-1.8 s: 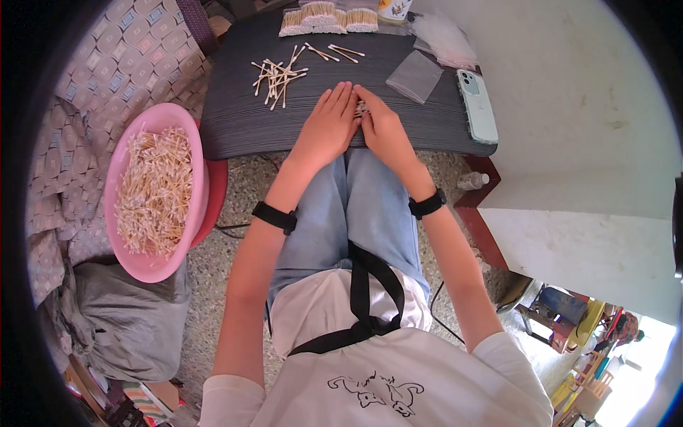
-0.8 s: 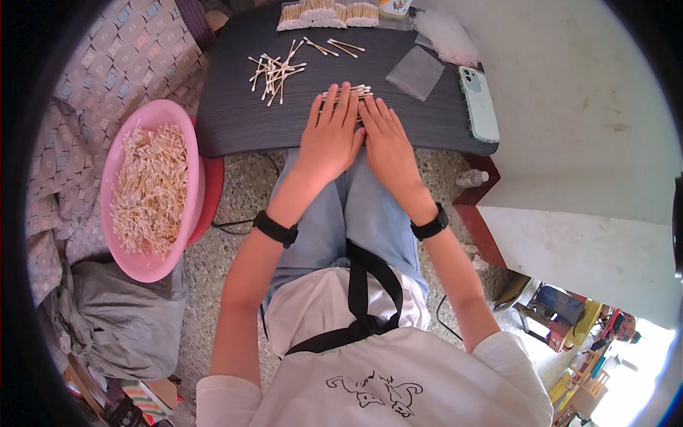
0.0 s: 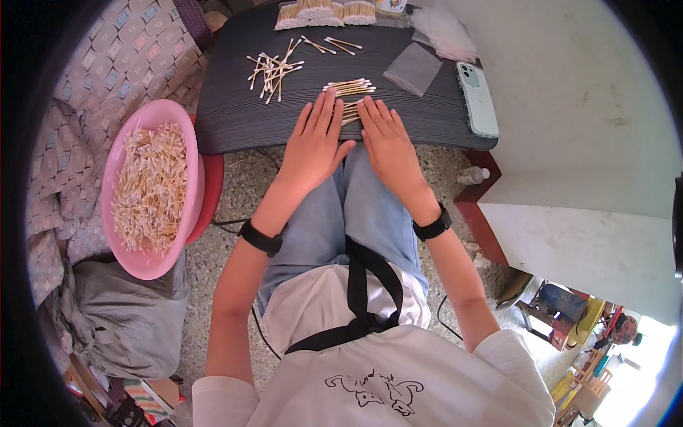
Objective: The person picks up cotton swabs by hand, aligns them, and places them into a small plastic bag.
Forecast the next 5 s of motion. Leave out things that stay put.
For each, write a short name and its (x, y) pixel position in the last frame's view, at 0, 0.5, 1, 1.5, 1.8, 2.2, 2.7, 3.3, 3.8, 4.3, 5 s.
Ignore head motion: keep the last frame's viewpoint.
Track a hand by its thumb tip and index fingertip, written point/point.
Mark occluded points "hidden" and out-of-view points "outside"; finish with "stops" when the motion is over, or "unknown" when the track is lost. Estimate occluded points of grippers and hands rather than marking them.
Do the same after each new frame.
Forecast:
left hand: (350, 139)/(340, 99) (351, 146)/(344, 106) (356, 142)/(346, 107) (355, 142)/(344, 105) (356, 142)/(346, 105) (352, 142)/(341, 103) (346, 151)/(343, 113) (345, 142)/(342, 106) (342, 117)/(336, 84) (343, 119)/(340, 88) (349, 108)/(332, 69)
right hand: (365, 133)/(362, 105) (367, 128)/(360, 106) (366, 119)/(364, 107) (365, 116)/(363, 107) (366, 116)/(365, 110) (363, 125)/(362, 103) (356, 148)/(360, 115) (361, 133)/(364, 104) (353, 109)/(351, 82) (358, 110)/(358, 86) (358, 96)/(355, 80)

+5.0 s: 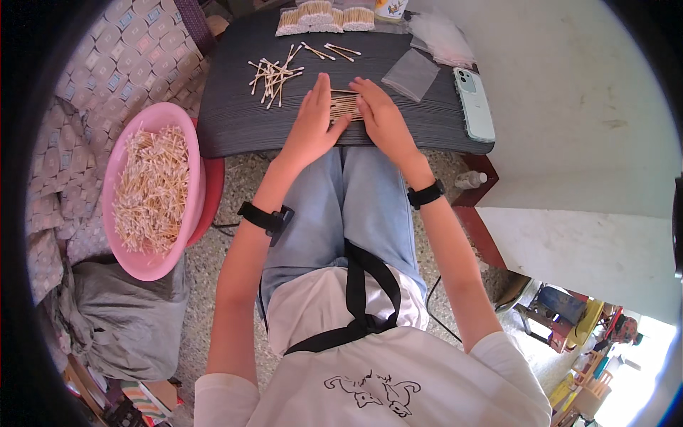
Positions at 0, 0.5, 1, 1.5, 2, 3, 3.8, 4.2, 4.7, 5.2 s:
bunch of wooden cotton swabs: (345, 111) (344, 116) (351, 117) (346, 114) (343, 113) (344, 118) (358, 151) (361, 160) (369, 156) (429, 115)
left hand: (347, 113)/(330, 74) (323, 75)/(320, 61) (306, 70)/(314, 58) (320, 90)/(313, 68) (330, 123)/(333, 105) (328, 125)/(332, 114) (346, 157)/(358, 142) (349, 161)/(361, 153) (355, 160)/(366, 150) (394, 109)/(398, 94)
right hand: (357, 100)/(353, 85) (352, 88)/(343, 76) (370, 72)/(360, 61) (368, 93)/(364, 76) (357, 125)/(356, 106) (361, 128)/(357, 118) (376, 154)/(365, 143) (377, 162)/(365, 150) (380, 164)/(377, 151) (436, 125)/(438, 122)

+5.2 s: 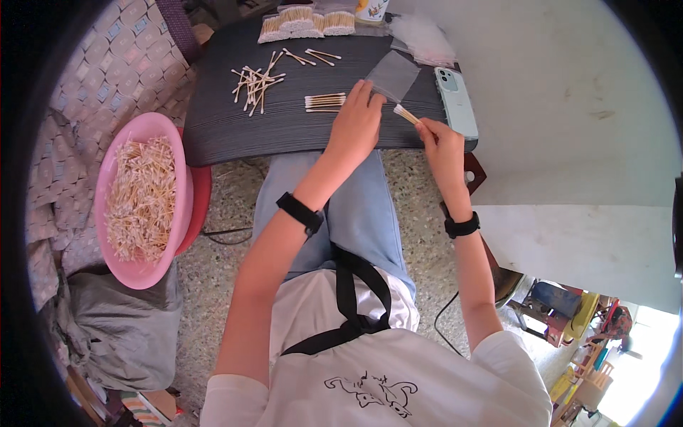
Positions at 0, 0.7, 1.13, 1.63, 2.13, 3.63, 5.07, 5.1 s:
small clear plastic zip bag: (393, 77) (381, 99) (385, 114) (390, 119) (399, 115) (356, 156) (316, 184) (316, 184)
bunch of wooden cotton swabs: (410, 116) (416, 131) (418, 141) (423, 154) (421, 156) (359, 170) (302, 202) (302, 204)
left hand: (376, 112)/(379, 97) (392, 121)/(397, 116) (406, 141)/(401, 133) (412, 152)/(402, 145) (416, 146)/(407, 141) (353, 152)/(352, 147) (318, 174)/(319, 167) (316, 175)/(317, 168)
right hand: (417, 126)/(419, 122) (424, 142)/(425, 140) (424, 154)/(422, 154) (429, 165)/(428, 165) (426, 167)/(424, 167) (382, 162)/(364, 157) (314, 193)/(309, 195) (315, 193)/(310, 195)

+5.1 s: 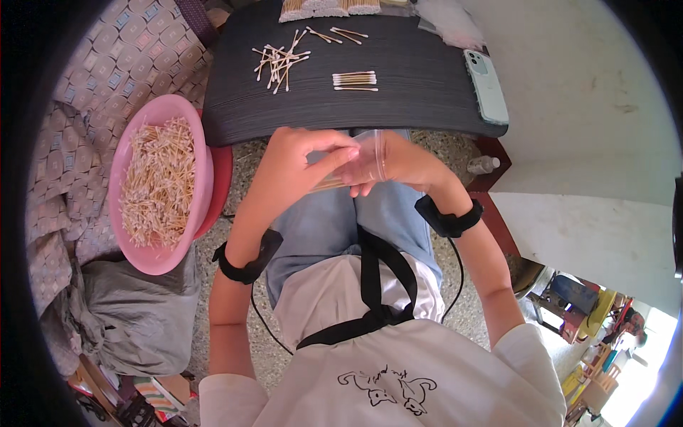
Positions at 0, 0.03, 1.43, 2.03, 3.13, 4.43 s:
small clear plastic zip bag: (350, 162) (350, 163) (316, 141) (320, 143) (319, 156) (326, 158)
bunch of wooden cotton swabs: (332, 183) (332, 184) (304, 159) (308, 161) (313, 173) (317, 177)
smaller bunch of wooden cotton swabs: (354, 79) (354, 79) (350, 79) (373, 123) (362, 139) (334, 146)
left hand: (351, 153)/(351, 145) (348, 154)/(349, 146) (312, 138)/(312, 136) (312, 136)/(316, 134) (316, 142)/(320, 136) (324, 144)/(327, 141)
right hand: (346, 173)/(339, 175) (346, 173)/(340, 176) (370, 88)/(366, 80) (385, 132)/(376, 134) (374, 146)/(367, 151) (350, 138)/(344, 132)

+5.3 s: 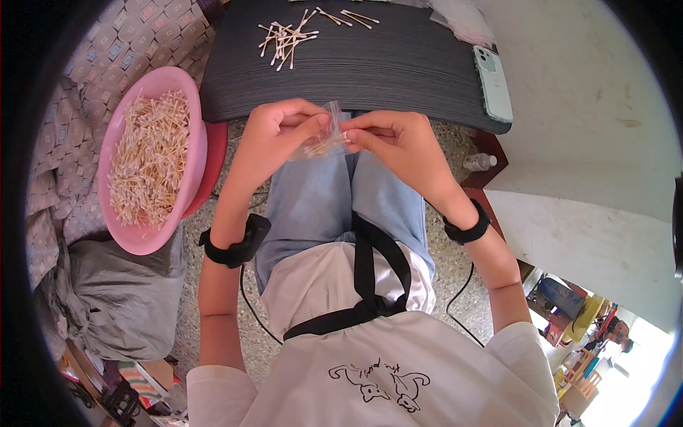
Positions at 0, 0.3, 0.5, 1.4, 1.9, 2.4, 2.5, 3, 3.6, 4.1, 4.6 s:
small clear plastic zip bag: (320, 136) (322, 144) (323, 153) (319, 151) (325, 136) (335, 138) (332, 143) (328, 137) (329, 141) stops
bunch of wooden cotton swabs: (316, 152) (314, 161) (317, 171) (316, 169) (323, 155) (351, 155) (346, 161) stops
smaller bunch of wooden cotton swabs: (331, 141) (329, 148) (328, 158) hidden hidden hidden hidden hidden hidden hidden hidden
left hand: (324, 121)/(326, 119) (323, 120)/(322, 126) (323, 125)/(321, 129) (319, 112)/(320, 122) (318, 111)/(322, 116) (337, 131)/(338, 130) (341, 130)/(340, 128) (331, 125)/(331, 114) (343, 141)/(341, 122) (341, 137)/(341, 117) (336, 137)/(333, 131)
right hand: (352, 136)/(345, 128) (355, 139)/(347, 133) (351, 141)/(345, 138) (339, 148)/(335, 138) (348, 134)/(350, 124) (354, 109)/(355, 103) (351, 109)/(353, 103) (354, 120)/(356, 93) (353, 121)/(354, 97) (351, 123)/(353, 97) (348, 132)/(349, 100)

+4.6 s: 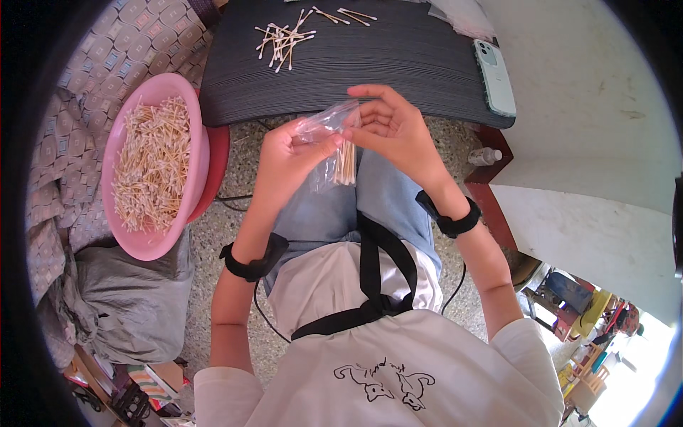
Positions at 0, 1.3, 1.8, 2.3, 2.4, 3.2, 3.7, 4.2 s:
small clear plastic zip bag: (331, 145) (360, 117) (360, 119) (370, 111) (371, 115) (373, 118) (435, 70) (463, 80)
bunch of wooden cotton swabs: (345, 160) (354, 146) (351, 145) (353, 130) (355, 132) (357, 132) (424, 73) hidden
left hand: (337, 138)/(334, 132) (342, 129)/(342, 131) (339, 131)/(342, 135) (338, 103)/(342, 100) (340, 101)/(342, 96) (335, 102)/(339, 118) (314, 102)/(331, 108) (304, 84)/(299, 73)
right hand: (349, 132)/(349, 100) (367, 120)/(367, 119) (368, 131)/(367, 127) (368, 124)/(374, 124) (371, 122)/(372, 122) (376, 120)/(376, 125) (436, 70)/(444, 71) (403, 68)/(415, 35)

